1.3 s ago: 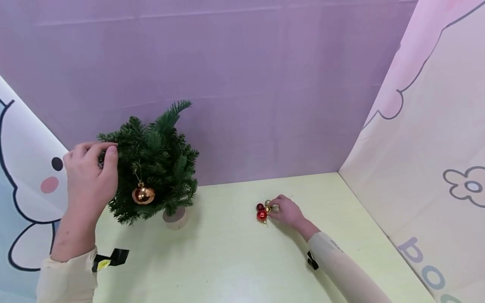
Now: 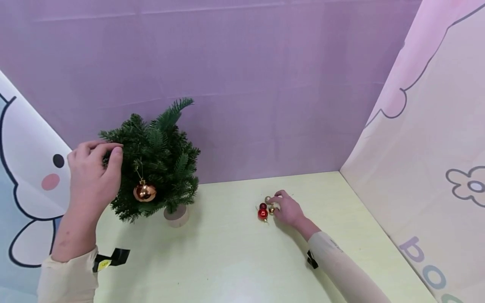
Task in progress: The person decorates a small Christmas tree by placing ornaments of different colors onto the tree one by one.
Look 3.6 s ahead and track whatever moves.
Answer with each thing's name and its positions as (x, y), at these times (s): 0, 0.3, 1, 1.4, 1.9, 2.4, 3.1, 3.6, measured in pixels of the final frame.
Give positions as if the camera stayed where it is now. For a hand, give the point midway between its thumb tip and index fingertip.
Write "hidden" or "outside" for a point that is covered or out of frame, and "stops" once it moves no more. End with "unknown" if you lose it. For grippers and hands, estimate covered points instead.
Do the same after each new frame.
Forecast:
small Christmas tree: (155, 167) (154, 167) (155, 167) (154, 167) (155, 166) (158, 165) (162, 164) (164, 163)
small shiny gold ball ornament: (271, 210) (276, 209) (277, 208) (278, 207) (279, 206) (275, 192) (251, 162) (230, 148)
left hand: (116, 148) (116, 148) (117, 148) (116, 146) (130, 146) (131, 150) stops
right hand: (270, 207) (273, 209) (274, 210) (275, 209) (276, 209) (272, 194) (249, 166) (228, 153)

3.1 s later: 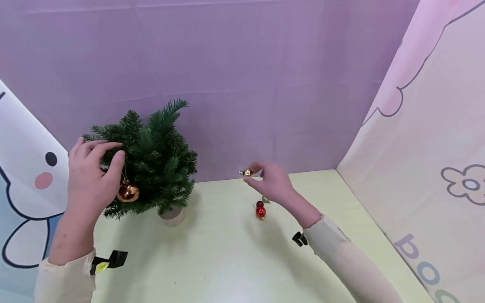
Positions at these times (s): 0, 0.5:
small shiny gold ball ornament: (248, 173) (225, 156)
right hand: (244, 177) (221, 161)

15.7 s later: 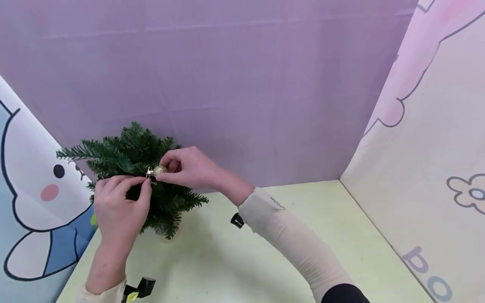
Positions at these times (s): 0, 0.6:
glittery gold ball ornament: (160, 172) (165, 191)

